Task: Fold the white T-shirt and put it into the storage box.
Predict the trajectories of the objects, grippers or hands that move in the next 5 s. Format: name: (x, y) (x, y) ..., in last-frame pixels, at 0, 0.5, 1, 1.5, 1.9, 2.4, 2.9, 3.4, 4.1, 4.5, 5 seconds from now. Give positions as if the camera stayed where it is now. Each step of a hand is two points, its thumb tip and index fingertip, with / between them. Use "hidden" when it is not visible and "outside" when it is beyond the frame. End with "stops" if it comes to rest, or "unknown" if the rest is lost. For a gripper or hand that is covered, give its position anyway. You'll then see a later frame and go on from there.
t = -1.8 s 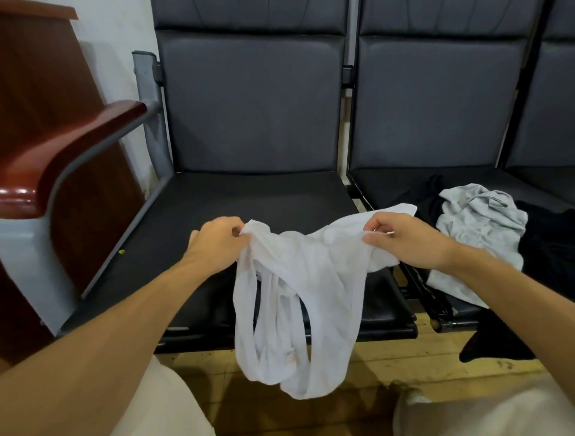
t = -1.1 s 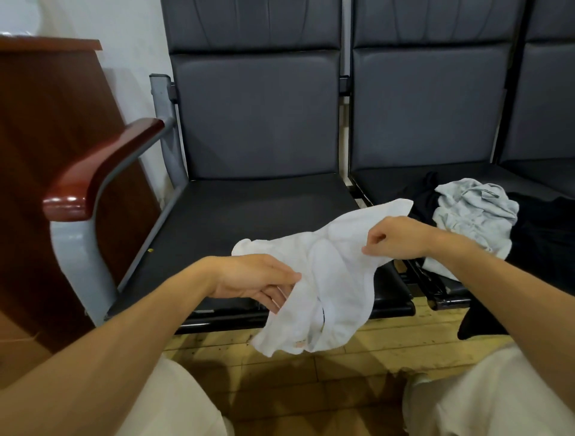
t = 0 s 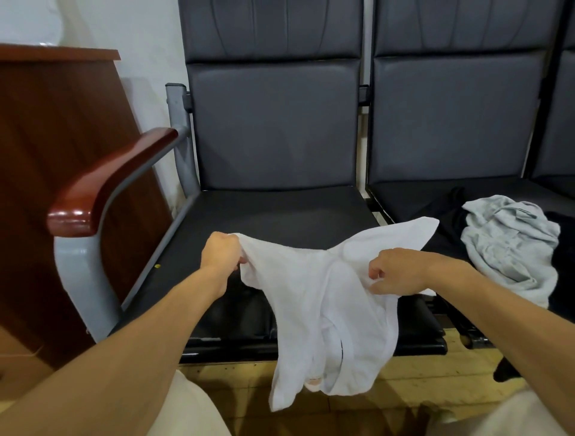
white sleeveless T-shirt: (334, 292) (323, 290) (335, 292) (322, 286) (300, 274) (295, 284) (302, 297) (305, 305) (308, 310) (308, 308) (317, 301)
left hand: (230, 247)/(241, 244) (211, 232)/(207, 240) (300, 297)/(298, 296) (288, 286)/(278, 284) (360, 290)/(345, 281) (324, 279)/(326, 275) (330, 264)/(329, 276) (352, 276)/(342, 263) (346, 277)/(337, 289) (361, 280)/(346, 281) (327, 256)/(330, 272)
right hand: (366, 286)/(370, 280) (367, 281)/(359, 256) (404, 270)/(380, 270) (374, 267)/(375, 270) (358, 256)/(356, 258) (375, 291)/(363, 276) (378, 225)/(384, 239) (364, 258)/(373, 258) (355, 293)/(356, 285) (353, 286)/(355, 278) (359, 266)/(357, 268)

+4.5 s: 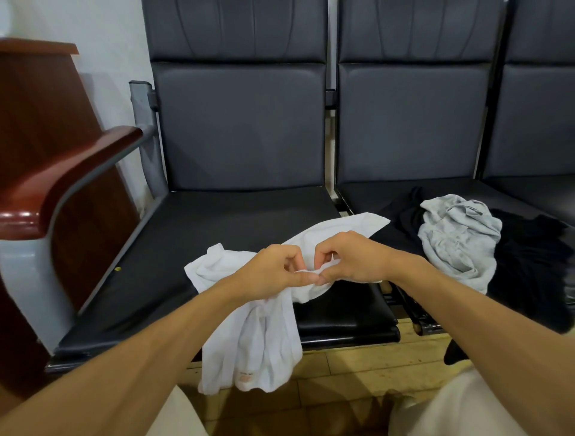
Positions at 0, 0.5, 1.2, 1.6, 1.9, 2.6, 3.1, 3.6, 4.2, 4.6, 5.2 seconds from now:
white sleeveless T-shirt: (270, 304) (279, 297) (284, 290) (285, 284) (284, 281) (279, 288) (290, 295) (293, 296) (293, 288) (281, 285) (265, 304)
left hand: (320, 274)/(306, 276) (288, 253)/(291, 268) (200, 266)/(192, 272) (189, 237)/(188, 239) (173, 243)/(171, 237) (142, 250)/(146, 242) (165, 269)/(175, 253) (207, 284)/(216, 283) (206, 253)/(212, 255) (188, 235)/(197, 234) (180, 278)/(191, 275)
right hand: (313, 281)/(315, 273) (319, 261)/(318, 264) (315, 242)/(312, 248) (321, 243)/(319, 248) (334, 216)/(328, 219) (343, 229)/(336, 234) (328, 253)/(323, 258) (321, 253)/(321, 257) (321, 232)/(327, 236) (326, 235)/(350, 250) (324, 276)/(329, 280)

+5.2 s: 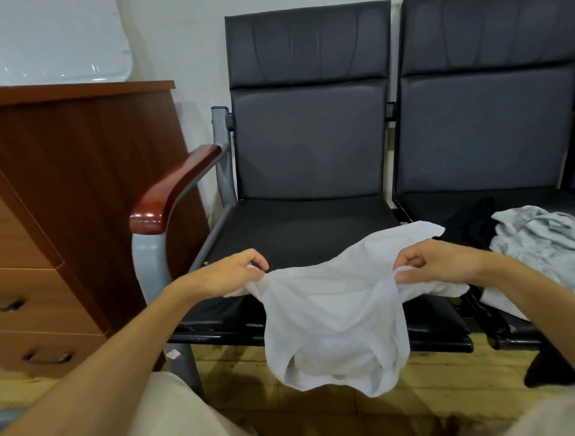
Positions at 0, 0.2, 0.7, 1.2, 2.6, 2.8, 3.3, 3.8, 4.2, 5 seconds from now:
white sleeveless T-shirt: (337, 301) (340, 305) (344, 299) (347, 289) (400, 184) (397, 230) (378, 276) (338, 300) (325, 292) (327, 275)
left hand: (263, 273)/(271, 271) (254, 288)/(258, 276) (263, 271)/(266, 272) (256, 244)/(257, 253) outside outside (267, 102)/(263, 106) (253, 200)/(250, 211) (255, 210)/(249, 216) (268, 209)/(268, 198)
right hand: (393, 279)/(398, 284) (407, 280)/(401, 280) (389, 257)/(390, 260) (396, 235)/(399, 244) outside outside/(571, 14) (537, 98)/(506, 105) (425, 188)/(411, 203) (377, 210)/(378, 210) (363, 206)/(361, 196)

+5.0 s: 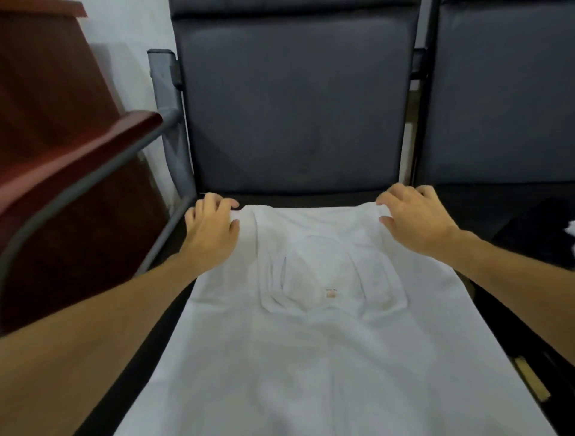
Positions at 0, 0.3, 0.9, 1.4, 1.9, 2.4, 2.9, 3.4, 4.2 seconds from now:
white sleeveless T-shirt: (323, 324) (329, 354) (334, 366) (336, 357) (342, 336) (336, 313) (332, 303) (338, 317) (317, 404)
left hand: (233, 216)/(234, 198) (262, 295)/(272, 276) outside (301, 426)/outside (291, 358)/(294, 378) (276, 380)/(260, 373) (212, 316)/(194, 344) (217, 321)/(212, 345) (144, 326)/(161, 323)
right hand: (378, 212)/(375, 196) (386, 274)/(375, 259) outside outside (452, 390)/(440, 418) (433, 315)/(426, 319) (473, 304)/(495, 323) (462, 305)/(481, 336) (469, 323)/(455, 340)

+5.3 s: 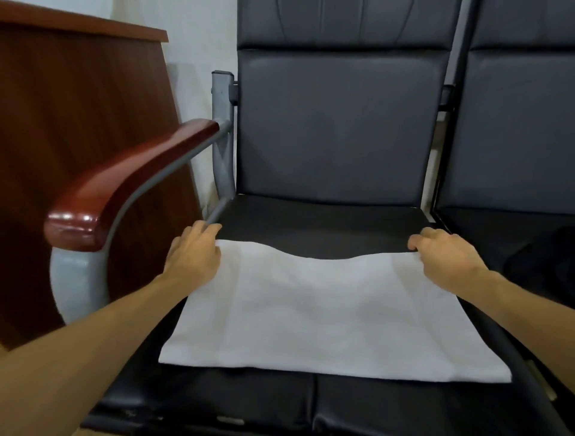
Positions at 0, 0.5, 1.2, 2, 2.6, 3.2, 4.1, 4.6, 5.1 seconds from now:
white sleeveless T-shirt: (323, 310) (335, 322) (339, 349) (437, 365) (438, 345) (388, 355) (329, 341) (373, 332) (220, 334)
left hand: (216, 242)/(216, 216) (262, 330)/(269, 304) (234, 314)/(200, 289) (337, 264)/(344, 266) (500, 323)/(502, 335) (378, 346)/(375, 326) (282, 297)/(270, 289) (342, 320)/(332, 307) (160, 243)/(168, 201)
right hand: (426, 257)/(410, 242) (403, 339)/(401, 308) (418, 322)/(413, 316) (539, 311)/(515, 302) outside (493, 323)/(482, 324) (370, 307)/(382, 301) (412, 296)/(415, 290) (322, 270)/(316, 257)

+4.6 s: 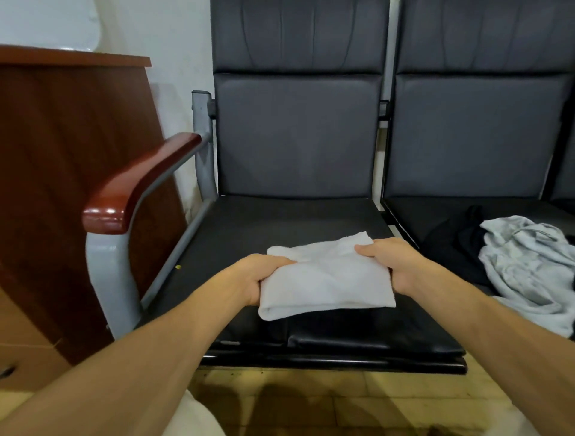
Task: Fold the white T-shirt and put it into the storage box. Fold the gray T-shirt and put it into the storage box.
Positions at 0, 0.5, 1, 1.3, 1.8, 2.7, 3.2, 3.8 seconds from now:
white sleeveless T-shirt: (325, 279) (225, 257) outside outside hidden hidden hidden hidden
left hand: (303, 271)/(298, 267) (185, 211)/(184, 190) outside outside unknown
right hand: (352, 253)/(356, 251) (283, 228)/(280, 223) outside outside outside (240, 307)/(233, 315) (419, 278)/(415, 283) (536, 292)/(539, 292)

